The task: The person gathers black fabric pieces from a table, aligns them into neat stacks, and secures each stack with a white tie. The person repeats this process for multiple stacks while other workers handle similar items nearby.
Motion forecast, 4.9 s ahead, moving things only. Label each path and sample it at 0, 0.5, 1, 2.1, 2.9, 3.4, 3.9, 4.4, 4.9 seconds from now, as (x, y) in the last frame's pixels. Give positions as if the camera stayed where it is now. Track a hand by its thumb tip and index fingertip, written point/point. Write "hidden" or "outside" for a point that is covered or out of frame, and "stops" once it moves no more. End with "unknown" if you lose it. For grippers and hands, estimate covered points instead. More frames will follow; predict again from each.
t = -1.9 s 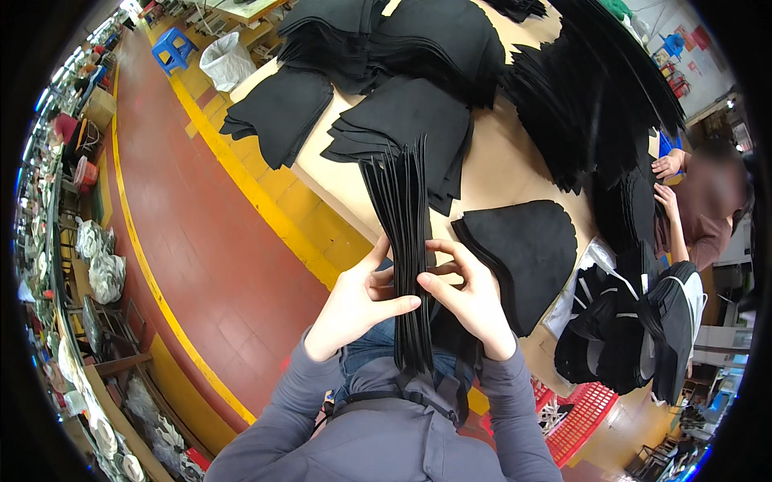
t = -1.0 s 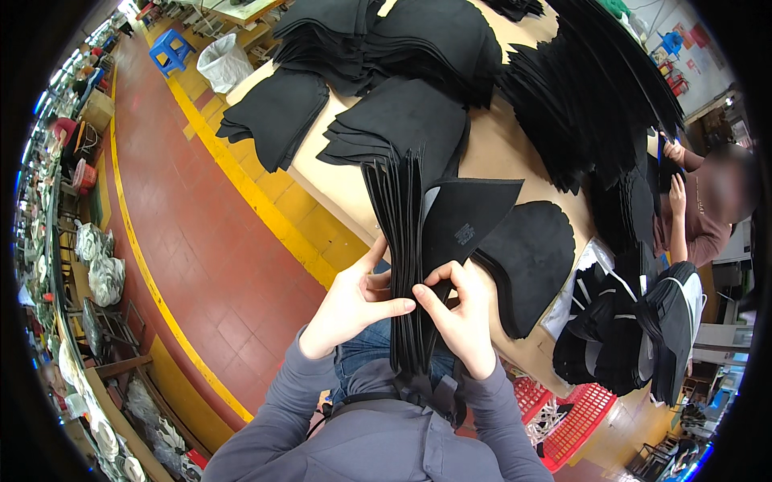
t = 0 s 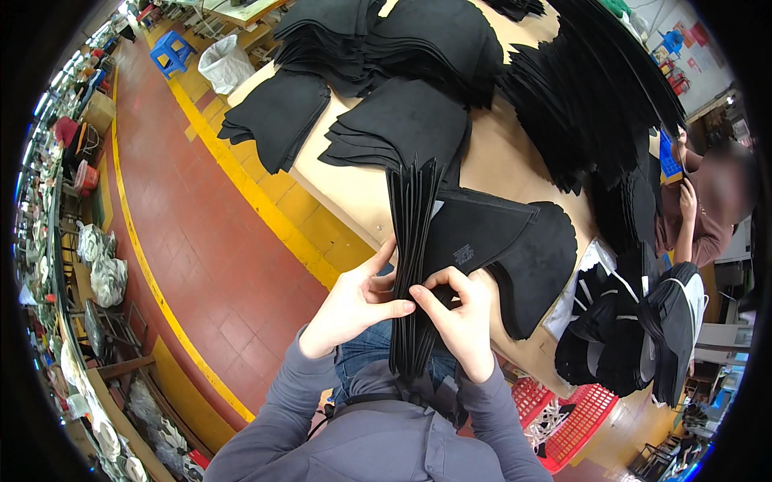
thick stack of black fabric pieces: (420, 259) (420, 258) (425, 258) (437, 251) (443, 251) (447, 250) (456, 255) (461, 263) (465, 256)
black fabric piece with grey patch: hidden hidden hidden hidden hidden hidden (402, 239) (299, 100) (287, 108)
left hand: (414, 307)/(397, 241) (413, 309)/(398, 242) (412, 304)/(398, 240) (411, 306)/(402, 238) (409, 303)/(402, 244) (412, 308)/(406, 242) (399, 288)/(405, 253) (273, 128)/(273, 124) (278, 132)/(265, 127)
right hand: (415, 291)/(430, 289) (425, 288)/(437, 274) (415, 292)/(433, 278) (433, 287)/(432, 255) (433, 296)/(426, 269) (415, 288)/(429, 275) (432, 286)/(437, 272) (455, 289)/(464, 279) (449, 292)/(459, 282)

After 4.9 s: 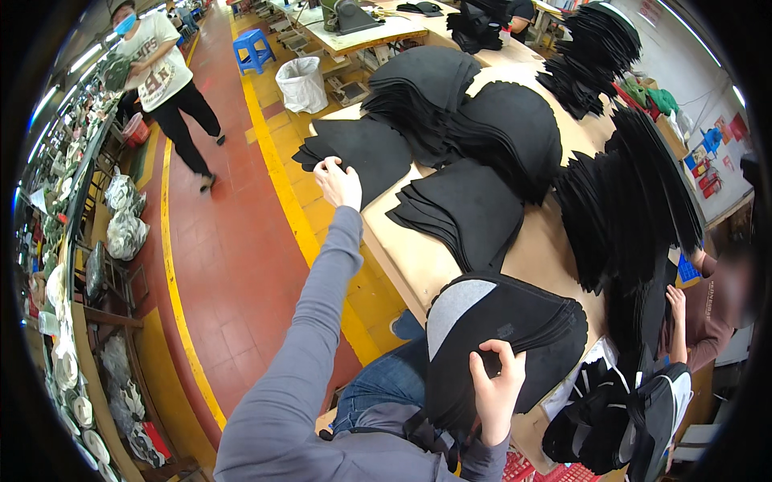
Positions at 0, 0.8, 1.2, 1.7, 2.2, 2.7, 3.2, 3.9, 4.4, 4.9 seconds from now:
thick stack of black fabric pieces: (495, 331) (496, 339) (500, 343) (513, 360) (496, 387) (496, 399) (508, 379) (488, 377) (476, 336) (475, 324)
black fabric piece with grey patch: (359, 154) (426, 173) (507, 339) hidden hidden hidden hidden hidden hidden hidden
left hand: (346, 173)/(335, 165) (427, 238)/(431, 234) (452, 403)/(464, 369) (427, 372)/(447, 321) (449, 334)/(466, 305) (440, 329)/(460, 294) (455, 332)/(454, 322) (460, 332)/(464, 328) (465, 285)/(472, 284) (472, 229)/(488, 229)
right hand: (474, 359)/(484, 352) (477, 357)/(494, 328) (490, 362)/(501, 353) (536, 415)/(554, 372) (530, 422)/(546, 391) (550, 423)/(573, 396) (486, 399)/(528, 395) (473, 392)/(513, 394) (467, 350)/(489, 346) (465, 341)/(488, 338)

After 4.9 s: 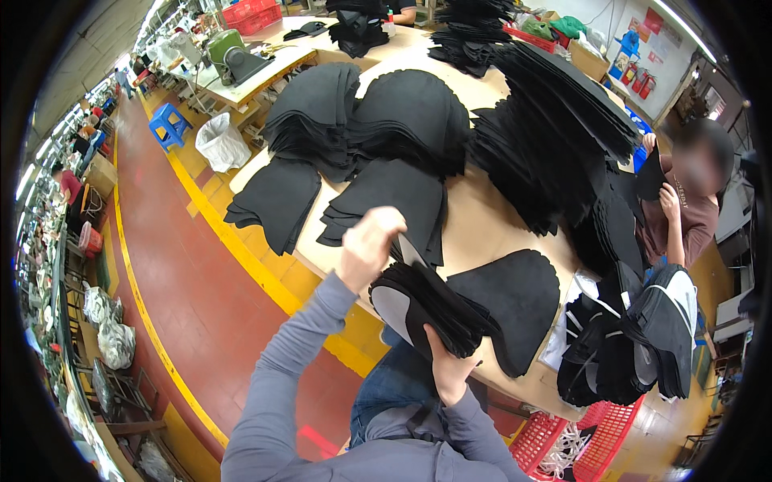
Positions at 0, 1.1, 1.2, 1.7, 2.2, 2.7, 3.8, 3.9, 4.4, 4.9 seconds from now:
thick stack of black fabric pieces: (432, 311) (416, 332) (420, 331) (430, 330) (434, 322) (459, 303) (423, 316) (422, 319) (436, 386) (466, 377)
few black fabric pieces: (408, 251) (402, 205) stops
black fabric piece with grey patch: (280, 200) (280, 200) (280, 200) (278, 197) (280, 201) (443, 312) hidden hidden hidden hidden
left hand: (387, 226)/(398, 221) (372, 193)/(356, 136) (373, 192)/(367, 143) (292, 226)/(261, 216) (277, 224)/(274, 205) (446, 365)/(449, 337) (367, 261)/(400, 250) (363, 261)/(399, 250) (350, 296)/(412, 253) (358, 310)/(409, 276)
right hand: (430, 329)/(449, 319) (421, 352)/(439, 341) (422, 354)/(438, 342) (433, 349)/(439, 337) (428, 345)/(441, 333) (466, 331)/(465, 324) (424, 341)/(450, 300) (427, 343)/(446, 307) (488, 366)/(542, 335) (509, 353)/(541, 329)

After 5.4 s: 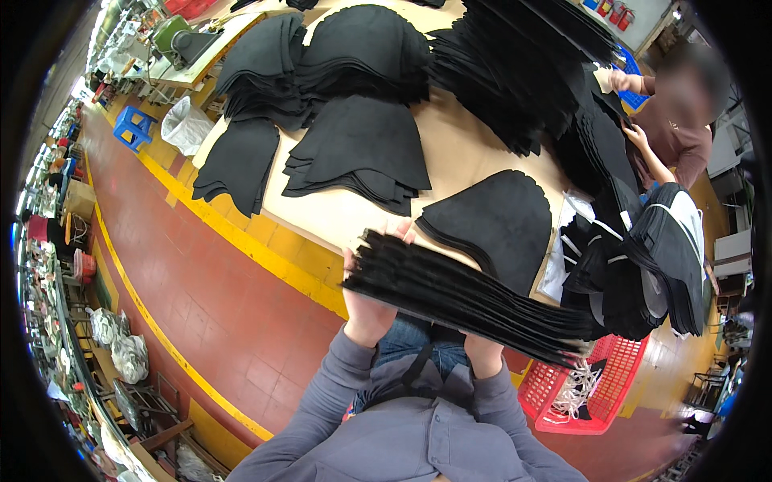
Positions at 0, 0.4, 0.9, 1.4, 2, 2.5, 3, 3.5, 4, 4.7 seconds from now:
thick stack of black fabric pieces: (464, 301) (405, 301) (422, 285) (428, 290) (422, 285) (429, 285) (434, 285) (440, 287) (442, 290) (447, 290)
left hand: (341, 251)/(381, 223) (392, 331)/(414, 294) (416, 326)/(418, 281) (414, 339)/(412, 297) (431, 339)/(417, 287) (423, 331)/(415, 294) (422, 329)/(416, 295) (425, 330)/(418, 296) (428, 330)/(420, 294) (434, 336)/(427, 290)
right hand: (467, 317)/(482, 288) (425, 319)/(439, 304) (467, 304)/(455, 270) (449, 313)/(482, 270) (436, 314)/(474, 258) (450, 306)/(463, 283) (445, 307)/(458, 295) (464, 308)/(468, 295) (453, 311)/(470, 296) (468, 305)/(474, 293)

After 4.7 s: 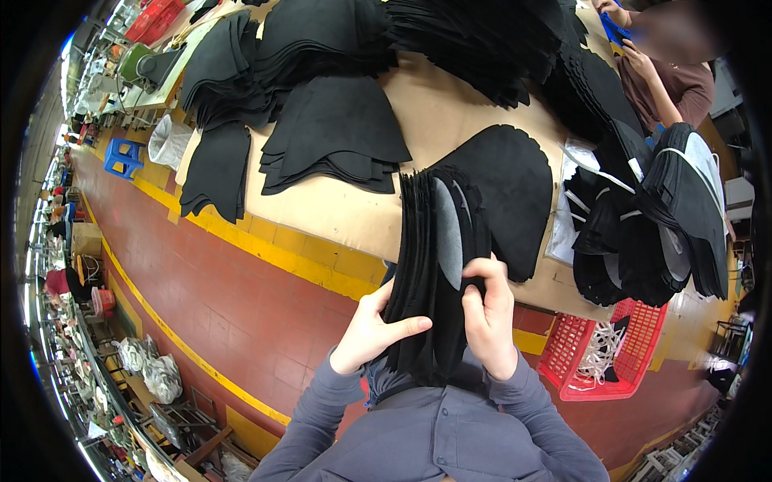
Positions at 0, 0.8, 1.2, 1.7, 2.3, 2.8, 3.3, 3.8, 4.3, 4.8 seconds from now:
thick stack of black fabric pieces: (439, 271) (443, 273) (447, 273) (447, 273) (450, 272) (448, 271) (369, 267) (457, 254) (409, 309) (436, 341)
left hand: (431, 324)/(420, 271) (429, 332)/(417, 269) (437, 330)/(420, 264) (439, 331)/(421, 262) (447, 332)/(423, 256) (443, 331)/(418, 259) (360, 313)/(341, 276) (385, 294)/(397, 266) (338, 294)/(357, 257) (366, 298)/(368, 266)
right hand: (464, 286)/(469, 272) (463, 283)/(462, 283) (452, 297)/(464, 284) (452, 302)/(468, 287) (450, 296)/(463, 287) (445, 299)/(468, 273) (367, 335)/(387, 266) (482, 318)/(492, 273) (444, 328)/(478, 261) (502, 312)/(510, 282)

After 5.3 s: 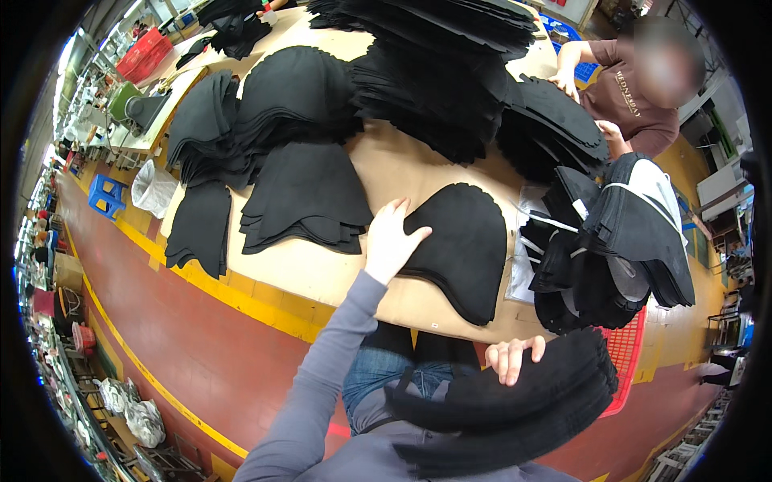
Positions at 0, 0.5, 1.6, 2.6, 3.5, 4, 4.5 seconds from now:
thick stack of black fabric pieces: (525, 410) (535, 408) (530, 413) (452, 252) (410, 308) (402, 279) (393, 273)
small stack of black fabric pieces: (458, 245) (458, 245) (458, 245) hidden (419, 270) hidden hidden
left hand: (428, 232)/(413, 204) (433, 233)/(425, 210) (474, 303)/(494, 258) (431, 238)/(419, 225) (371, 317)/(361, 262) (352, 307)/(350, 270) (357, 275)/(352, 267)
right hand: (543, 366)/(536, 361) (548, 367)/(543, 364) (536, 371)/(539, 370) (479, 270)/(504, 261) (441, 321)/(461, 274) (441, 310)/(460, 270) (569, 356)/(563, 350)

